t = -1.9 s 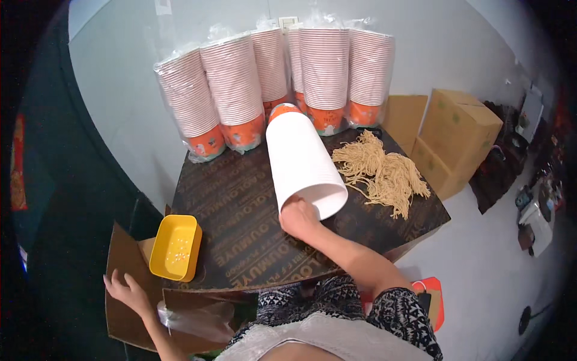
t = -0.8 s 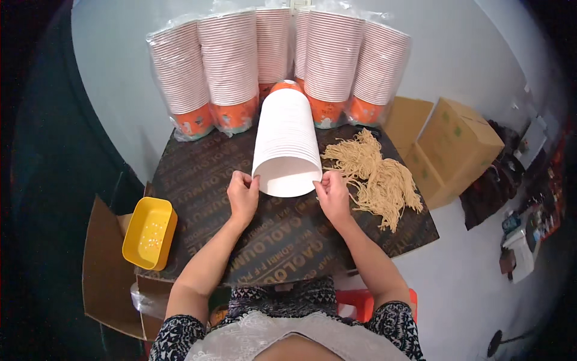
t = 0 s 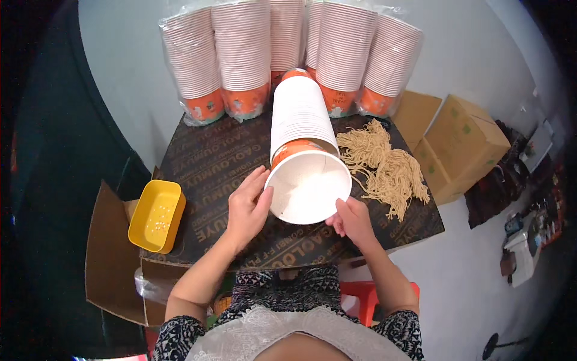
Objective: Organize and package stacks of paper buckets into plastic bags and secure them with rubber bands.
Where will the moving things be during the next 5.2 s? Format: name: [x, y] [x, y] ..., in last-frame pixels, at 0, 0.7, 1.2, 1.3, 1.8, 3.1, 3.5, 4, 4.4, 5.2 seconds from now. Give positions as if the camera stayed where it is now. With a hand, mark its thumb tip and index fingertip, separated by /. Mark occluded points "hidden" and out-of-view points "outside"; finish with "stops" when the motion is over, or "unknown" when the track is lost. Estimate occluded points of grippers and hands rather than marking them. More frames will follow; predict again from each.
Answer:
single orange and white paper bucket: [307, 182] [260, 211] [248, 214] [248, 215] [254, 216] [261, 208] stops
bundle of tan twine: [383, 165] [383, 165] [383, 165] [383, 165] [383, 165] [377, 179] [371, 182] [389, 161] [385, 167] [394, 169]
single tan twine string: hidden hidden hidden hidden [354, 206] [348, 213] [348, 213] [348, 213] [348, 213] [362, 226]
left hand: [265, 190]/[265, 175] [224, 231]/[214, 199] [209, 233]/[209, 221] [210, 232]/[215, 224] [216, 231]/[224, 227] [393, 216]/[382, 190] [396, 216]/[379, 184] [375, 215]/[368, 185] [383, 212]/[381, 188] [331, 230]/[329, 229]
right hand: [336, 199]/[331, 209] [316, 195]/[306, 205] [403, 213]/[403, 212] [398, 206]/[396, 202] [365, 221]/[368, 219] [376, 175]/[383, 172] [367, 173]/[385, 154] [393, 134]/[404, 136] [398, 144]/[403, 139] [367, 212]/[368, 210]

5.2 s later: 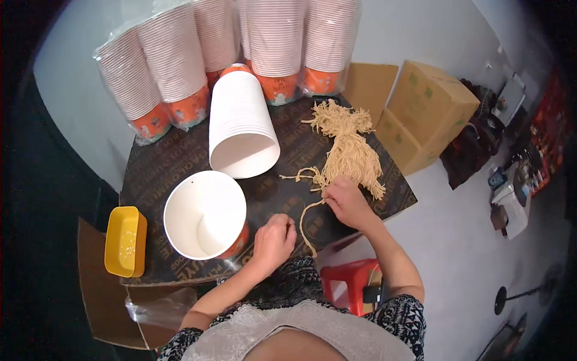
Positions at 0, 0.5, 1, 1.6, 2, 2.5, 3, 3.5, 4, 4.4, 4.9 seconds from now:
single tan twine string: [302, 224] [304, 223] [312, 236] [314, 202] [314, 205] [281, 297] [243, 320] [226, 285] [204, 306] [210, 304] [208, 286]
left hand: [291, 225]/[289, 224] [294, 209]/[292, 208] [319, 199]/[321, 209] [284, 190]/[289, 192] [300, 205]/[304, 209] [227, 342]/[235, 338] [256, 297]/[255, 291] [219, 286]/[219, 286] [225, 292]/[227, 288] [224, 285]/[223, 280] [200, 275]/[197, 266]
right hand: [328, 198]/[328, 197] [320, 199]/[320, 196] [329, 202]/[329, 199] [347, 203]/[346, 203] [315, 200]/[310, 175] [319, 180]/[315, 166] [266, 287]/[252, 268] [292, 253]/[289, 259] [284, 257]/[279, 252] [249, 281]/[248, 278] [245, 265]/[246, 266]

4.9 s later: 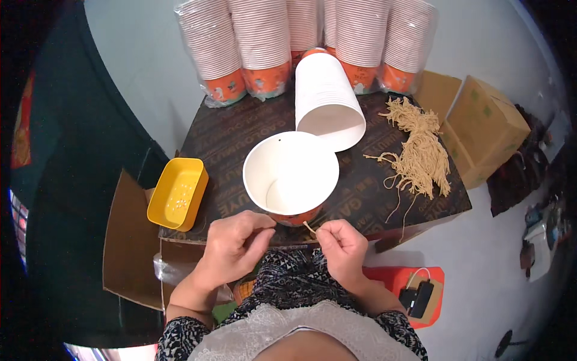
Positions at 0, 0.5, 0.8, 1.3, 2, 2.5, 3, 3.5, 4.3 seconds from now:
single tan twine string: [312, 231] [303, 238] [315, 231] [319, 233] [315, 236] [321, 230] [319, 226] [318, 217] [323, 205]
left hand: [271, 233]/[273, 222] [297, 237]/[293, 232] [278, 229]/[273, 208] [291, 233]/[300, 212] [306, 233]/[302, 232] [291, 211]/[290, 214] [291, 209]/[294, 205] [308, 214]/[319, 208] [320, 197]/[314, 206]
right hand: [317, 233]/[317, 235] [306, 242]/[307, 241] [316, 235]/[319, 239] [323, 238]/[327, 244] [316, 242]/[318, 236] [324, 232]/[329, 233] [321, 226]/[325, 228] [317, 219]/[322, 220] [327, 210]/[323, 209]

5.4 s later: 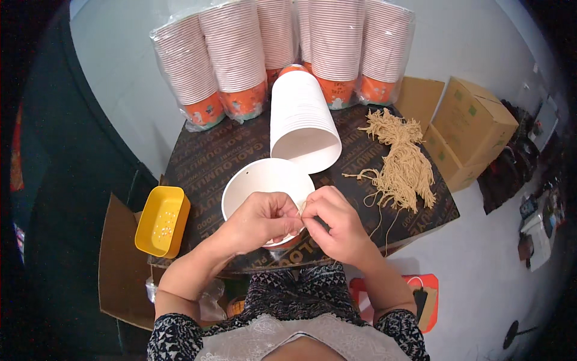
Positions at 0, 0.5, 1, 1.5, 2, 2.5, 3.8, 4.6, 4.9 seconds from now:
single orange and white paper bucket: [269, 203] [266, 203] [267, 201] [268, 199] [272, 199] [274, 205] [275, 203] [303, 226] [262, 195]
single tan twine string: [302, 213] [300, 217] [298, 219] [301, 218] [298, 226] [301, 229] [313, 235] [344, 175] [305, 178]
left hand: [298, 224]/[294, 225] [298, 227]/[291, 225] [291, 228]/[287, 220] [292, 225]/[284, 222] [284, 215]/[277, 213] [290, 240]/[287, 237] [290, 235]/[287, 233] [257, 257]/[264, 250] [255, 238]/[256, 231]
right hand: [308, 223]/[308, 217] [309, 215]/[304, 210] [305, 220]/[295, 206] [305, 228]/[307, 221] [306, 242]/[306, 237] [305, 226]/[308, 225] [334, 232]/[335, 227] [367, 167]/[361, 165] [365, 185]/[356, 181]

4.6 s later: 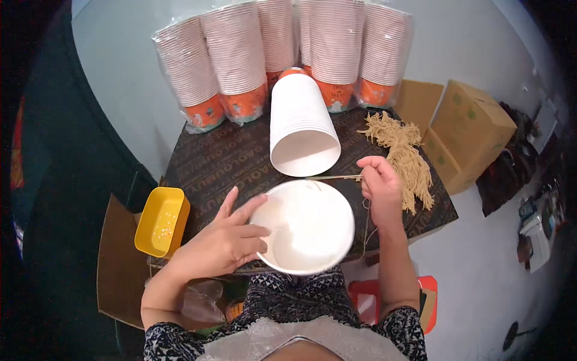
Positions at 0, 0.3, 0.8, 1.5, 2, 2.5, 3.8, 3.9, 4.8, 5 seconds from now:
single orange and white paper bucket: [302, 227] [262, 196] [257, 192] [257, 192] [257, 192] [258, 192] [264, 197] [264, 196] [268, 196] [266, 189]
single tan twine string: [343, 177] [304, 179] [292, 190] [287, 188] [280, 185] [285, 186] [280, 185] [279, 184] [264, 172] hidden
left hand: [256, 257]/[264, 250] [254, 239]/[255, 231] [315, 260]/[310, 253] [295, 246]/[289, 245] [251, 206]/[247, 209] [273, 210]/[281, 198] [292, 214]/[291, 215] [293, 215]/[292, 216] [314, 207]/[308, 206] [327, 202]/[319, 205]
right hand: [366, 169]/[360, 166] [364, 186]/[355, 183] [345, 204]/[336, 200] [304, 242]/[304, 239] [302, 217]/[305, 220] [297, 214]/[300, 216] [317, 210]/[313, 192] [314, 210]/[309, 192] [309, 200]/[309, 180] [318, 199]/[315, 183]

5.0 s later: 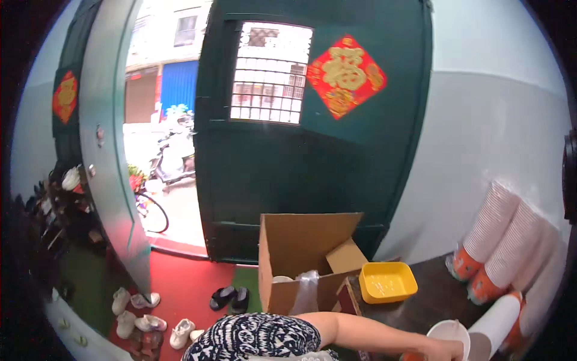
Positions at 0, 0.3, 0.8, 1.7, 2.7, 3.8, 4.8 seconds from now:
single tan twine string: hidden hidden hidden hidden [455, 342] [453, 343] outside
left hand: outside outside outside outside outside outside outside/[440, 359]

